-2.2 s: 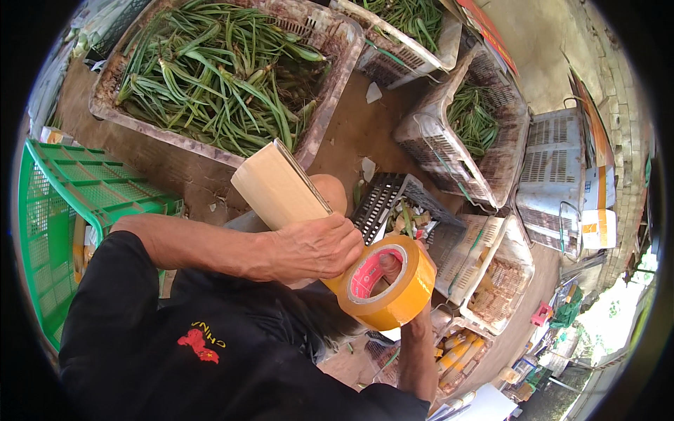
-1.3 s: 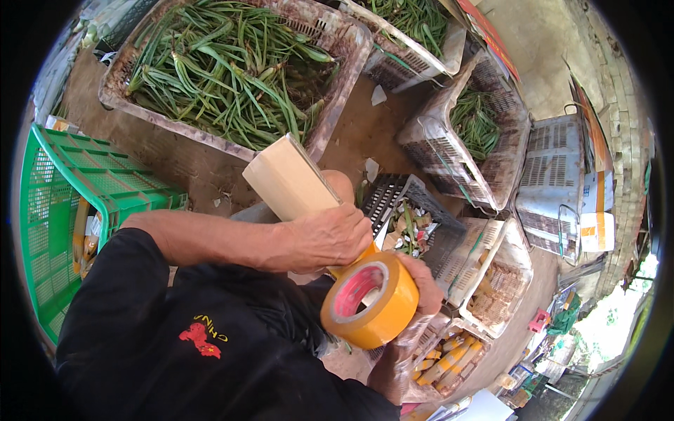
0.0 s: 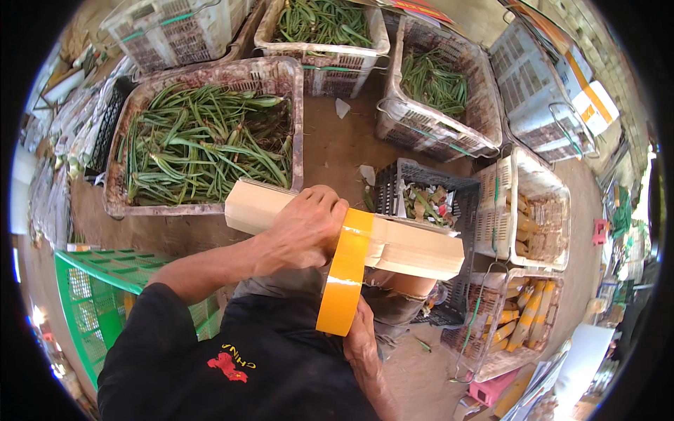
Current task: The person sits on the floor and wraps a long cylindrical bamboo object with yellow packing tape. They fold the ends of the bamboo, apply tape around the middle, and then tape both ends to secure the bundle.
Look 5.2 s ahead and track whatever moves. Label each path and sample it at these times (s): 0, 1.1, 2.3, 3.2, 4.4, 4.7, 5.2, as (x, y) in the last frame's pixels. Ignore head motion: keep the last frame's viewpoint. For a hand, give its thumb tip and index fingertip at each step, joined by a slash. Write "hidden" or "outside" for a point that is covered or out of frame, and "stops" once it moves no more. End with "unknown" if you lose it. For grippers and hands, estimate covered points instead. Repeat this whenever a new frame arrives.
long tan cardboard-wrapped bundle: (348, 230) (335, 244) (336, 263) (347, 255) (350, 229) (346, 227) (342, 238)
roll of yellow packing tape: (338, 304) (333, 290) (398, 237) (402, 253) (337, 303) (327, 298) (333, 280)
left hand: (328, 245)/(339, 209) (314, 252)/(322, 212) (334, 264)/(341, 246) (342, 250)/(349, 235) (331, 246)/(338, 213) (331, 246)/(337, 205) (318, 249)/(336, 209)
right hand: (342, 298)/(334, 295) (345, 266)/(346, 259) (389, 228)/(389, 221) (401, 226)/(406, 209) (357, 296)/(348, 297) (328, 286)/(320, 288) (365, 250)/(357, 248)

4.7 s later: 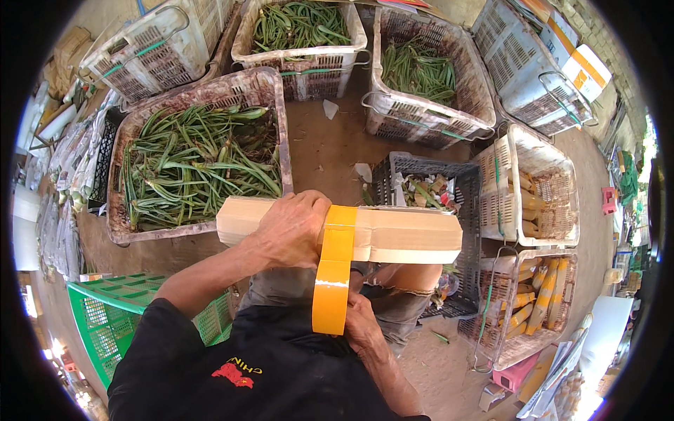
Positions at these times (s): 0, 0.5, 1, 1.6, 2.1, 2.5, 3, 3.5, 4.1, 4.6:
long tan cardboard-wrapped bundle: (339, 230) (335, 243) (325, 275) (335, 263) (336, 242) (341, 231) (349, 231) stops
roll of yellow packing tape: (330, 303) (336, 284) (372, 252) (408, 232) (389, 246) (359, 292) (350, 299) (339, 306) (336, 281) (332, 275)
left hand: (327, 252)/(328, 210) (312, 256)/(325, 215) (314, 273)/(324, 254) (331, 264)/(333, 250) (337, 261)/(339, 232) (332, 253)/(334, 226) (331, 253)/(343, 219) (329, 260)/(339, 216) (321, 262)/(333, 226) (324, 258)/(367, 215)
right hand: (329, 292)/(323, 294) (364, 251)/(357, 250) (371, 245)/(363, 240) (394, 224)/(391, 212) (380, 221)/(388, 198) (354, 277)/(359, 240) (372, 288)/(379, 270) (349, 294)/(331, 288) (342, 263)/(343, 257) (340, 260)/(345, 245)

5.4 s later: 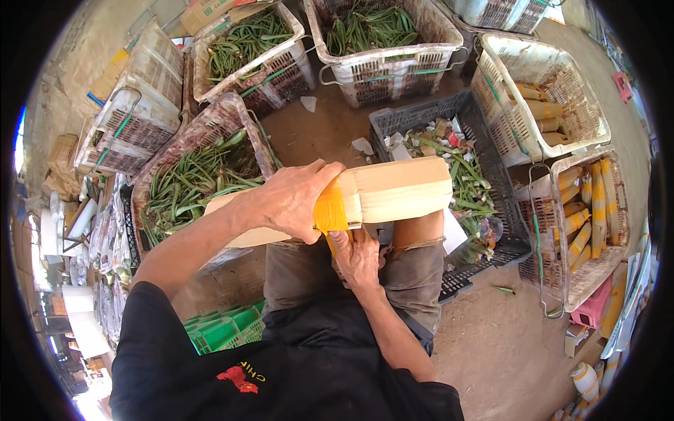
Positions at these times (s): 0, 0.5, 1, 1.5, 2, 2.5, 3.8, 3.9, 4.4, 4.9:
long tan cardboard-wrapped bundle: (332, 202) (333, 201) (329, 199) (299, 209) (240, 278) (269, 280) (322, 219) (323, 218) (298, 217) (307, 245)
roll of yellow packing tape: (339, 249) (343, 255) (339, 244) (348, 250) (350, 381) hidden hidden (434, 243) stops
left hand: (315, 232)/(337, 173) (333, 238)/(337, 162) (328, 226)/(335, 166) (303, 243)/(303, 177) (235, 354)/(273, 219) (221, 392)/(301, 293) (308, 227)/(335, 213) (309, 221)/(336, 208) (277, 204)/(319, 191) (307, 275)/(330, 224)
right hand: (330, 227)/(344, 211) (333, 233)/(343, 213) (331, 248)/(340, 221) (334, 260)/(349, 223) (311, 359)/(313, 312) (340, 345)/(333, 282) (440, 225)/(442, 213) (435, 214)/(442, 195) (284, 275)/(318, 214) (400, 204)/(400, 164)

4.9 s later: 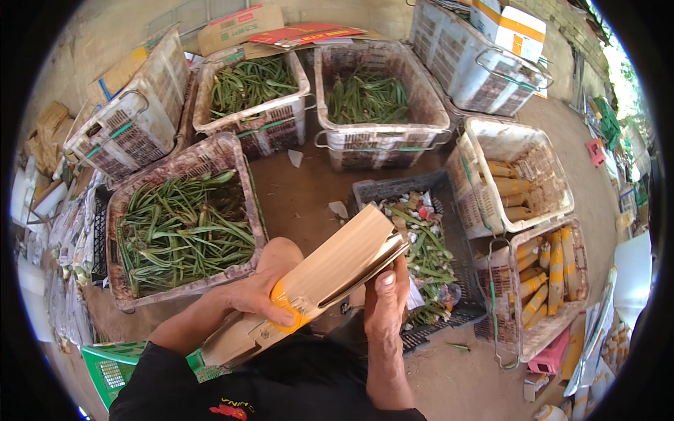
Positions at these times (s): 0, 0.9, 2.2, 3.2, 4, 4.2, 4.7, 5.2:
long tan cardboard-wrapped bundle: (296, 298) (309, 356) (280, 368) (279, 363) (271, 361) (268, 364) (274, 373) (277, 373)
left hand: (293, 324)/(314, 281) (309, 396)/(344, 344) (328, 383)/(345, 347) (322, 373)/(327, 348) (336, 360)/(329, 336) (325, 367)/(328, 347) (338, 377)/(344, 365) (354, 378)/(363, 366)
right hand: (385, 275)/(383, 238) (311, 382)/(359, 306) (341, 354)/(358, 336) (336, 331)/(340, 318) (352, 305)/(350, 291) (350, 309)/(345, 299) (367, 325)/(362, 315) (368, 326)/(365, 306)

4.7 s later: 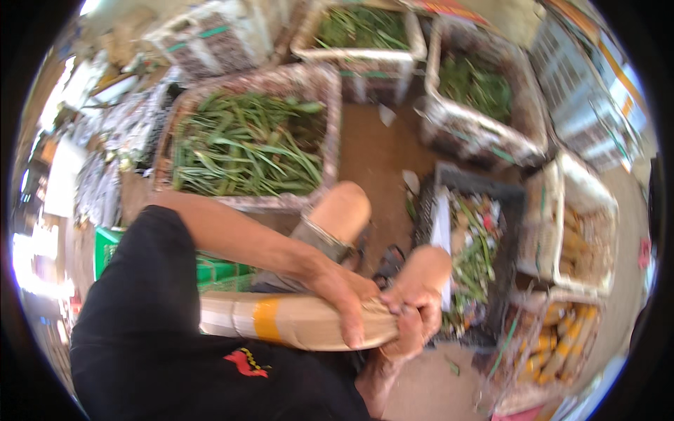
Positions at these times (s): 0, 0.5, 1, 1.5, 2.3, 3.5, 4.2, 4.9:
long tan cardboard-wrapped bundle: (286, 320) (288, 321) (288, 320) (281, 319) (290, 205) (267, 262) (285, 263) (277, 269)
roll of yellow packing tape: (431, 300) (431, 300) (431, 300) (431, 300) (431, 300) (426, 298) (498, 287) (371, 248)
left hand: (350, 348)/(358, 337) (364, 355)/(374, 345) (376, 352)/(389, 342) (361, 349)/(379, 343) (279, 240)/(305, 196) (272, 286)/(280, 251) (286, 285)/(293, 250) (286, 291)/(295, 253)
right hand: (404, 307)/(404, 294) (407, 308)/(412, 287) (407, 285)/(409, 270) (396, 310)/(391, 307) (429, 304)/(429, 304) (404, 295)/(402, 304) (451, 303)/(457, 288) (419, 263)/(413, 235)

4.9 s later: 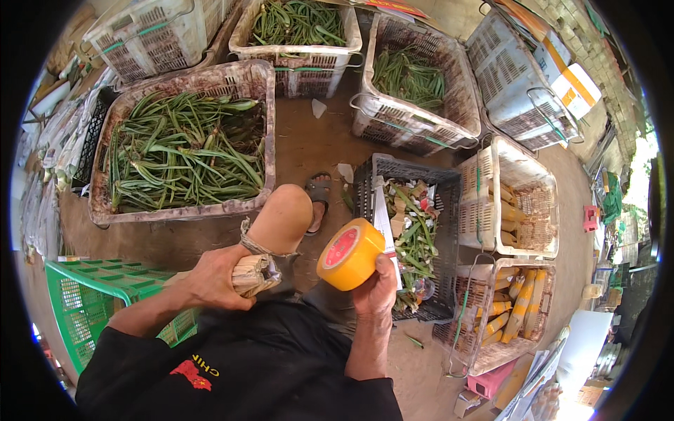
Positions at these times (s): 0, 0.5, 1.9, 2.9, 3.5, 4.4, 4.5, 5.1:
long tan cardboard-wrapped bundle: (237, 279) (243, 278) (219, 274) stops
roll of yellow packing tape: (351, 254) (326, 225) (340, 213) stops
left hand: (250, 300)/(252, 260) (245, 299)/(250, 262) (257, 303)/(262, 267) (259, 307)/(261, 271) (261, 307)/(263, 272) (261, 307)/(264, 272) (261, 308)/(264, 272) (263, 309)/(269, 270)
right hand: (375, 255)/(363, 229) (334, 224)/(322, 220) (329, 231)/(349, 214) (345, 221)/(363, 213) (357, 216)/(368, 218) (360, 216)/(365, 216) (361, 216)/(366, 215) (362, 213)/(364, 204)

